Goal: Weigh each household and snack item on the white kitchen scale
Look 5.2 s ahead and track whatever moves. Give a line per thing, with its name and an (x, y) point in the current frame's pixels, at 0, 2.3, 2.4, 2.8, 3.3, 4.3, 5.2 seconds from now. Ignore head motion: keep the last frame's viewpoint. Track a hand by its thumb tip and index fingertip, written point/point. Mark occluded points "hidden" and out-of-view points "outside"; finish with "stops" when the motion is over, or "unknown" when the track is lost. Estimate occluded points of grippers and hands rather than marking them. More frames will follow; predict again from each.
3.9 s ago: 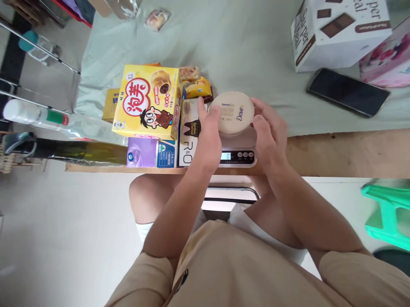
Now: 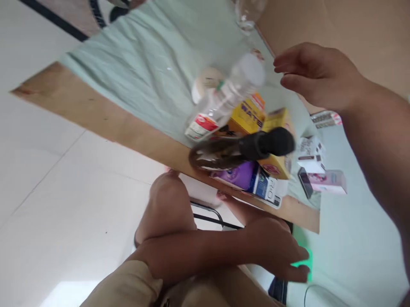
white Su-per Meal box: (311, 153) (309, 179) (311, 182) (324, 189) (324, 189) (327, 191) (380, 213)
left hand: (317, 289)/(292, 268) (319, 201)/(300, 172) (321, 207)/(308, 177) (311, 235)/(311, 230) (319, 234)/(306, 229) (338, 219)/(317, 191) outside/(365, 252)

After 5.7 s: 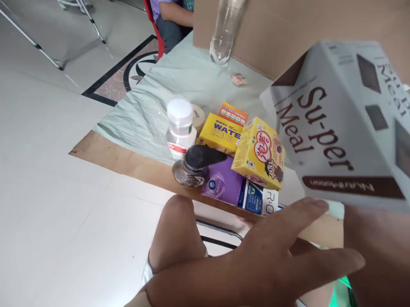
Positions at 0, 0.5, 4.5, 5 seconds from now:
white Su-per Meal box: (293, 117) (225, 59) (240, 111) (240, 111)
pink Wooden Glass box: (369, 181) (369, 181) (354, 169) (364, 176)

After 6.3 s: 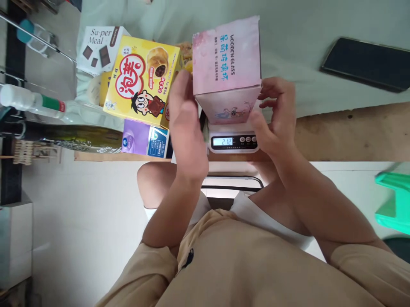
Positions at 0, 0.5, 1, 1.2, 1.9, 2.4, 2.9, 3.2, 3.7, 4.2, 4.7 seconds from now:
pink Wooden Glass box: (227, 70) (240, 69) (240, 69) (240, 69) (240, 69) (240, 69) (240, 69) (233, 66) (238, 68) outside outside
left hand: (185, 95)/(200, 74) (258, 209)/(265, 216) (233, 184)/(238, 184) (226, 177)/(227, 188) (238, 197)/(235, 202) (240, 195)/(254, 204) (242, 195)/(255, 197) (244, 194)/(256, 195) (245, 197)/(257, 198) (240, 203)/(251, 205) (246, 206)/(255, 202)
right hand: (252, 116)/(259, 86) (270, 110)/(270, 89) (263, 109)/(261, 91) (264, 104)/(268, 95) (262, 110)/(267, 98) (262, 110)/(264, 96) (232, 120)/(267, 53) (227, 111)/(267, 47) (233, 120)/(272, 46) outside outside

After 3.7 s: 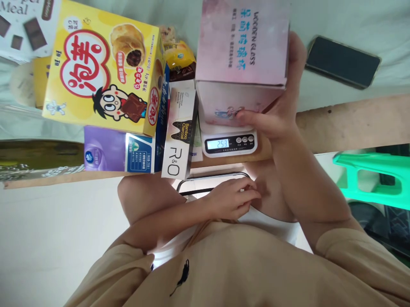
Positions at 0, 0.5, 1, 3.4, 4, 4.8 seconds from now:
pink Wooden Glass box: (242, 58) outside outside outside stops
left hand: (247, 199)/(258, 198) (244, 207)/(255, 208) (251, 210)/(259, 204) (257, 222)/(252, 206) (244, 200)/(248, 205) (235, 184)/(246, 187)
right hand: (240, 122)/(273, 36) outside outside (277, 168)/(285, 142) (284, 185)/(290, 165) unknown

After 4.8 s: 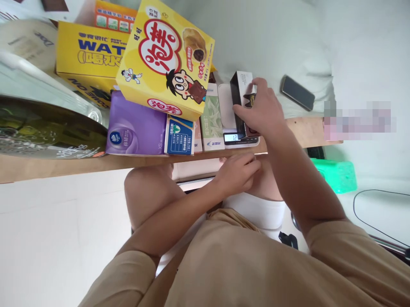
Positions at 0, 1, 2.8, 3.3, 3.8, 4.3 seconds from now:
yellow cream puff snack box: (167, 60) (167, 60) (178, 61) (259, 92) (249, 90) (249, 90)
left hand: (247, 169)/(253, 172) (248, 168)/(255, 173) (173, 88)/(142, 15) (281, 156)/(283, 121) (262, 137)/(258, 108) (263, 134)/(256, 92)

